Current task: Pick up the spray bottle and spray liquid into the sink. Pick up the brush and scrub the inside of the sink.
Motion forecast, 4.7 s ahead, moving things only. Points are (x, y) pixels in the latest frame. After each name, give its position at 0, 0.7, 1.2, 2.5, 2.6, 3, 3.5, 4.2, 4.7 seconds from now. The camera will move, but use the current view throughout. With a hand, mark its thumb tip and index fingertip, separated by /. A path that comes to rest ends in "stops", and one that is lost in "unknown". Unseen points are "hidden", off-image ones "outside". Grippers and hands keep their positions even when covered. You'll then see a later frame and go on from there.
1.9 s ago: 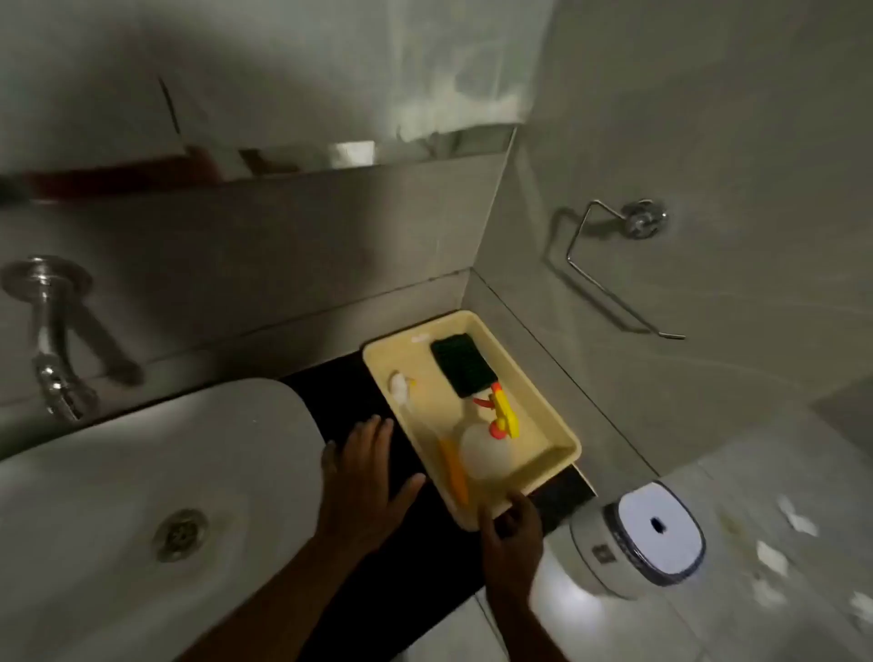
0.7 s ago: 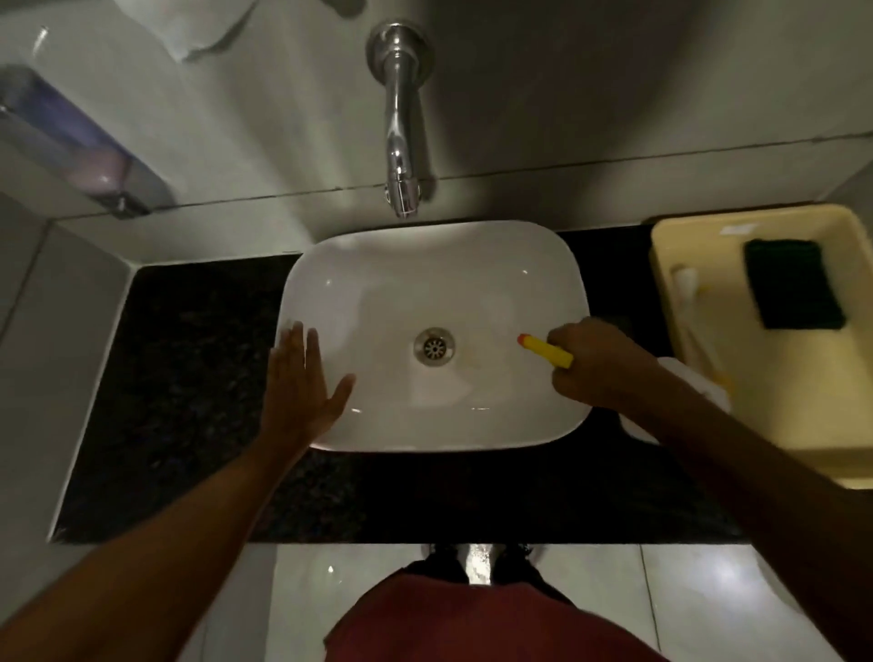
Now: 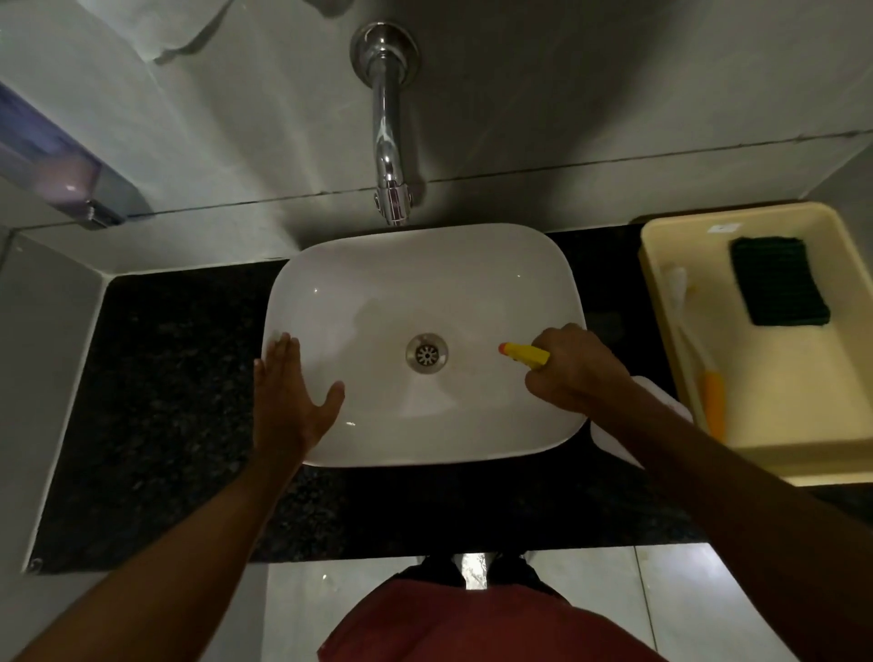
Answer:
white spray bottle with yellow and red trigger: (617, 404) (625, 419) (632, 427) (861, 423) (836, 426) stops
white scrub brush with orange handle: (698, 351) (698, 351) (698, 351) (698, 351) (698, 351) (701, 357) (678, 305) (495, 387) (530, 390)
left hand: (339, 384)/(292, 342) (337, 384)/(291, 340) (334, 383)/(281, 346) (743, 470)/(710, 401) (744, 470)/(708, 401) (747, 470)/(716, 399) (446, 400)/(412, 349) (342, 409)/(300, 370) (342, 410)/(296, 373)
right hand: (534, 372)/(544, 369) (542, 379)/(557, 378) (549, 378)/(555, 377) outside (804, 445)/(810, 450) (705, 395)/(729, 406) (691, 337)/(673, 360) (505, 405)/(507, 402) (535, 395)/(553, 406)

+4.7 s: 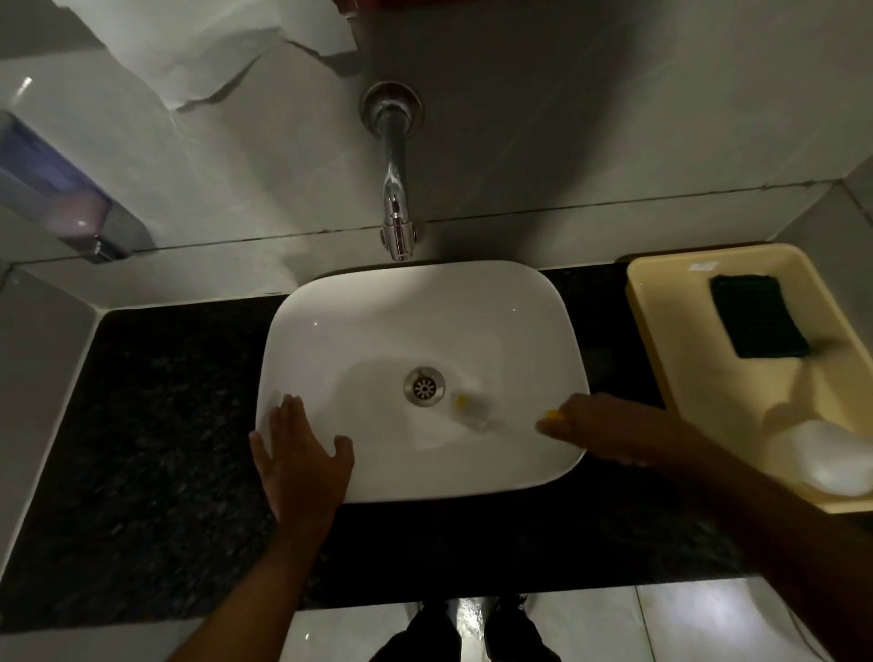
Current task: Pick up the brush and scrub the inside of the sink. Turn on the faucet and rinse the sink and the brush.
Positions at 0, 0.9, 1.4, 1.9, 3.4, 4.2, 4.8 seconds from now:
white scrub brush with orange handle: (529, 420) (461, 426) (461, 420) (475, 415) (480, 400) (497, 406) (486, 410)
left hand: (340, 443)/(294, 406) (343, 434)/(300, 406) (340, 432)/(302, 405) (341, 430)/(301, 398) (402, 229)/(407, 253) (407, 249)/(400, 229) (407, 252)/(404, 228)
right hand: (535, 424)/(553, 436) (465, 431)/(494, 429) (470, 424)/(493, 430) (486, 413)/(514, 428) (509, 398)/(509, 431) (519, 404)/(528, 429) (513, 407)/(518, 435)

